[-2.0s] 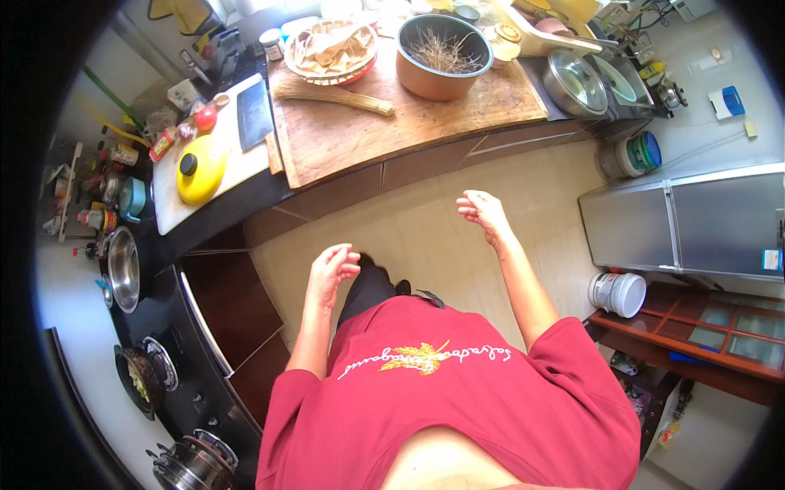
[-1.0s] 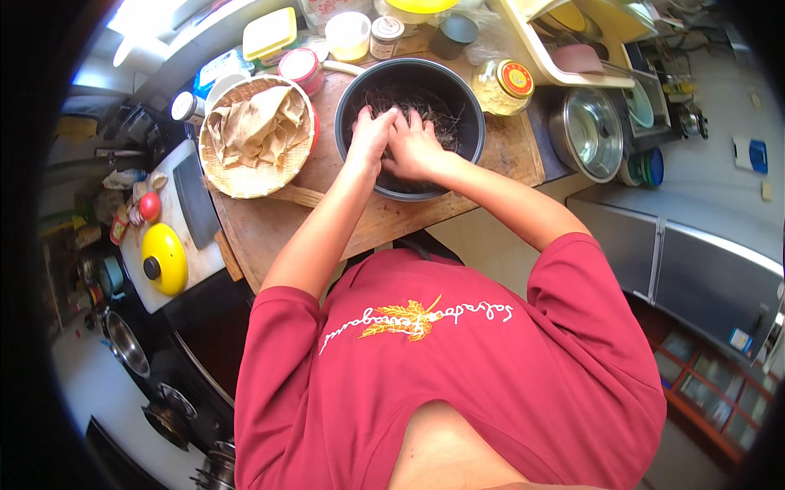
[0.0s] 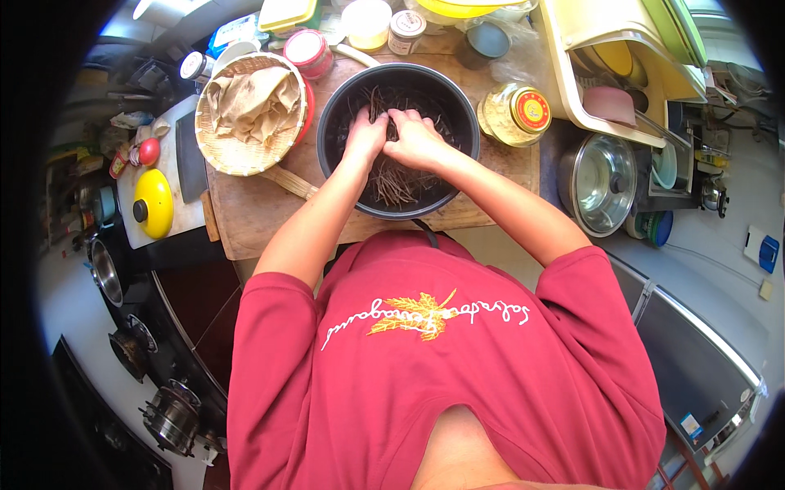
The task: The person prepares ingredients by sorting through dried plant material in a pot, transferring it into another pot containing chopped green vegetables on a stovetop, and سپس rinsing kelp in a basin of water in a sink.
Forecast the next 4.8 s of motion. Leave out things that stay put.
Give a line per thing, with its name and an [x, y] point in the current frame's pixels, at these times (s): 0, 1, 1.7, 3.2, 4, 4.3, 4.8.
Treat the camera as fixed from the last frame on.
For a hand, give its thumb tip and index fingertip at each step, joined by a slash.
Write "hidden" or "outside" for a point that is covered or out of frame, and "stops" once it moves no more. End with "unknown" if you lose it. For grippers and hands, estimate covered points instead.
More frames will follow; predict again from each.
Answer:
dark metal inner pot with copper-coloured outside: [399, 141] [399, 141] [399, 141] [405, 137] [284, 243] [192, 294] [154, 322]
large bunch of dried brown roots: [395, 153] [400, 144] [391, 148] [409, 132] stops
left hand: [385, 114]/[372, 103] [382, 180]/[385, 148] [347, 184]/[344, 169] [347, 172]/[333, 173] [240, 309]/[241, 307] [190, 345]/[190, 344] [168, 355]/[168, 361]
right hand: [386, 147]/[394, 110] [386, 170]/[374, 138] [427, 165]/[374, 142] [459, 103]/[463, 81] [305, 178]/[307, 166] [176, 258]/[181, 248] [131, 297]/[133, 287]

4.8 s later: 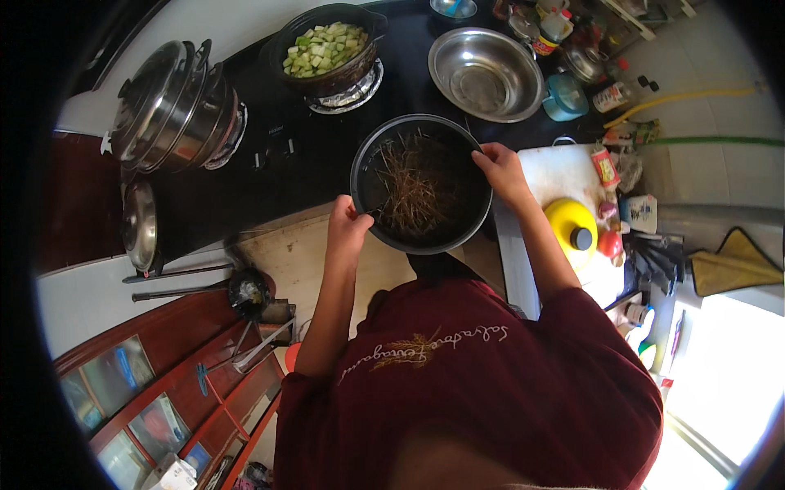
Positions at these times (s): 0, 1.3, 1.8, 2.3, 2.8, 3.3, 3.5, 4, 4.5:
dark metal inner pot with copper-coloured outside: [422, 184] [417, 126] stops
large bunch of dried brown roots: [408, 186] [406, 123] [409, 119] [406, 126] [408, 113] [412, 111] [416, 109] [418, 108] [423, 105]
left hand: [370, 216]/[357, 212] [368, 142]/[356, 143] [374, 139]/[360, 139] [369, 140]/[356, 140] [362, 126]/[355, 102] [411, 102]/[391, 115] [420, 103]/[407, 111] [420, 111]/[430, 106] [424, 126]/[434, 108]
right hand: [476, 152]/[480, 152] [390, 153]/[413, 106] [413, 144]/[421, 101] [408, 153]/[412, 110] [413, 137]/[420, 102] [421, 137]/[430, 102] [425, 139]/[434, 104] [407, 139]/[436, 97] [417, 125]/[438, 97]

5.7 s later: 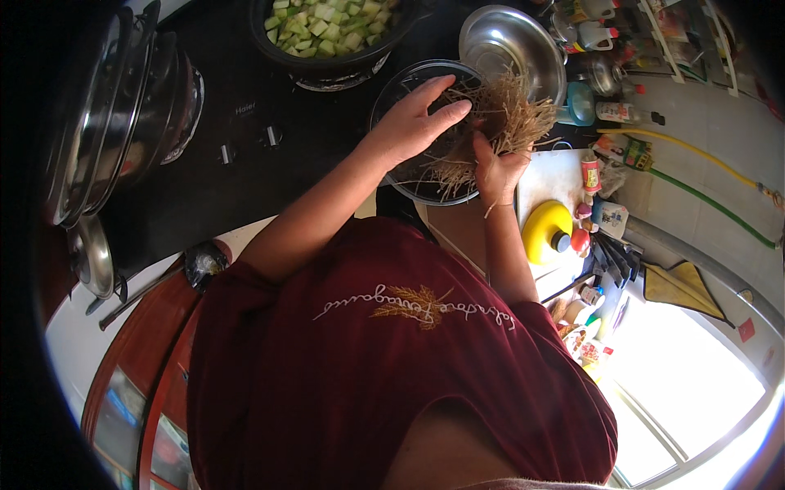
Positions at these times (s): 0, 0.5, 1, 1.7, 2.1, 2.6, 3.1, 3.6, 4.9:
large bunch of dried brown roots: [500, 125] [549, 119] outside outside outside outside outside outside outside
left hand: [464, 106]/[451, 84] [532, 142]/[525, 90] outside [306, 20]/[307, 18] [284, 7]/[284, 7] [299, 23]/[292, 8] [307, 5]/outside outside outside
right hand: [476, 136]/[512, 101] [513, 132]/[554, 103] outside [331, 1]/outside [340, 11]/outside [361, 15]/outside [361, 10]/outside outside outside

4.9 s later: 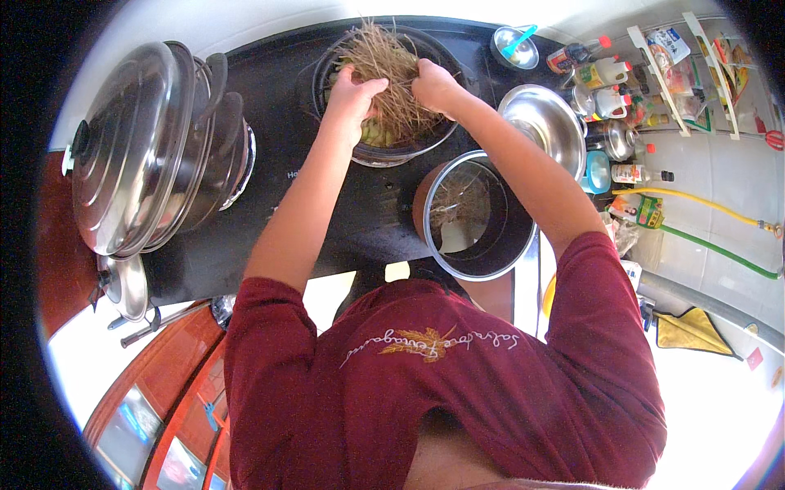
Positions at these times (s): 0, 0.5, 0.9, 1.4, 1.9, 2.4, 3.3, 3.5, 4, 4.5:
large bunch of dried brown roots: [388, 76] [386, 76] [389, 81] [382, 91] [380, 91] [392, 90] [391, 87] [394, 86] [399, 98] [398, 95]
left hand: [385, 80]/[365, 65] [378, 86]/[363, 70] [366, 92]/[336, 71] [374, 95]/[345, 72] [373, 96]/[356, 60] [372, 100]/[378, 62] [370, 83]/[381, 40] [357, 74]/[365, 31] [415, 111]/[427, 72] [389, 91]/[402, 69]
right hand: [415, 81]/[420, 75] [416, 85]/[422, 72] [422, 85]/[430, 74] [388, 83]/[379, 47] [390, 84]/[387, 53] [417, 85]/[416, 55] [412, 87]/[415, 75] [424, 75]/[425, 54] [433, 132]/[451, 118] [391, 127]/[399, 125]

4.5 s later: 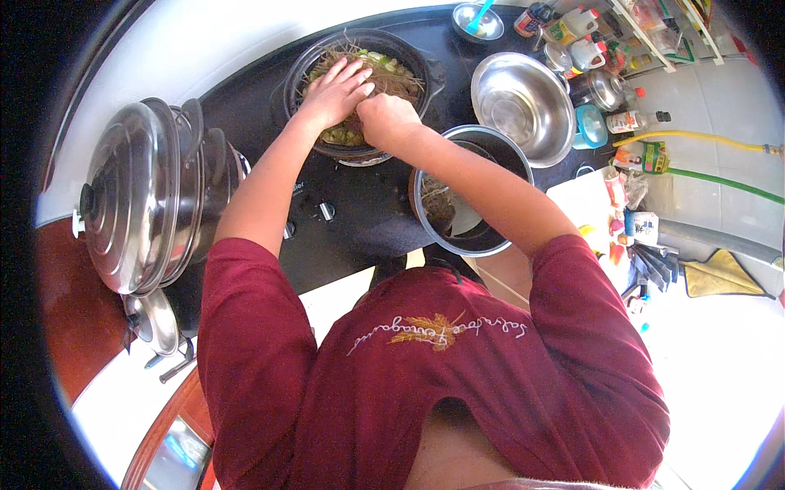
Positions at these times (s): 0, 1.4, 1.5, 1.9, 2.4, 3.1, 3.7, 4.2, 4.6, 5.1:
smaller bunch of dried brown roots: [438, 203] [455, 210] [454, 211] [452, 194] [459, 199] [487, 192] [493, 182] [406, 74] [351, 86] [359, 82]
left hand: [361, 92]/[368, 68] [442, 219]/[448, 172] [437, 220]/[449, 176] [436, 196]/[436, 169] [446, 182]/[455, 166] [469, 192]/[474, 154] [490, 216]/[470, 151] [400, 88]/[370, 36] [338, 110]/[328, 65] [342, 94]/[319, 53]
right hand: [367, 124]/[375, 121] [465, 235]/[455, 181] [464, 233]/[454, 182] [462, 202]/[455, 180] [474, 197]/[464, 177] [514, 200]/[507, 181] [535, 198]/[518, 174] [466, 92]/[441, 79] [383, 94]/[361, 72] [384, 87]/[346, 52]

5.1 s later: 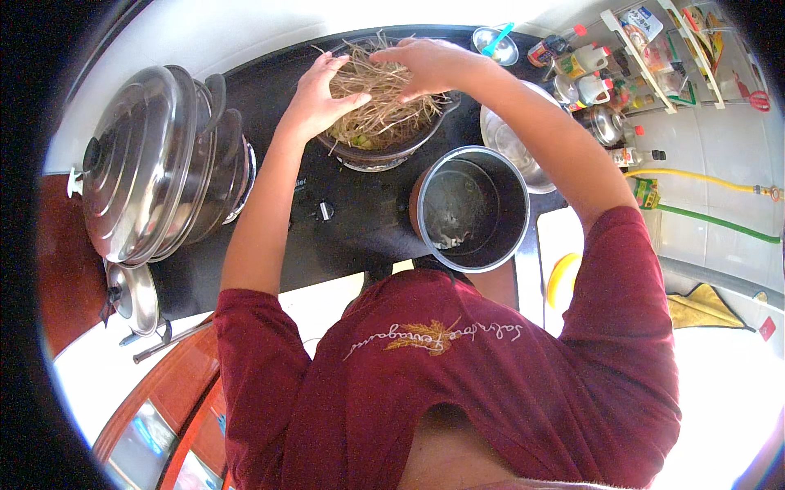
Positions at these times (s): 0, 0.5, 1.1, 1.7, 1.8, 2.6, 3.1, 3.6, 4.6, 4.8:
thin stray root strand: hidden hidden [277, 202] [283, 192] [286, 190] [466, 204] [440, 201] [421, 199] [436, 48] [385, 32]
left hand: [362, 97]/[345, 53] [356, 58]/[334, 51] [382, 73]/[357, 56] [283, 194]/[281, 192] [284, 193]/[281, 192] [458, 210]/[464, 195] [404, 236]/[406, 229] [407, 234]/[411, 230] [413, 238]/[416, 235] [415, 240]/[418, 237]
right hand: [403, 96]/[372, 57] [437, 73]/[454, 59] [416, 83]/[418, 60] [472, 125]/[471, 122] [483, 145]/[481, 143] [495, 191]/[491, 186] [416, 206]/[445, 190] [416, 210]/[415, 208] [443, 47]/[432, 77] [382, 35]/[371, 52]

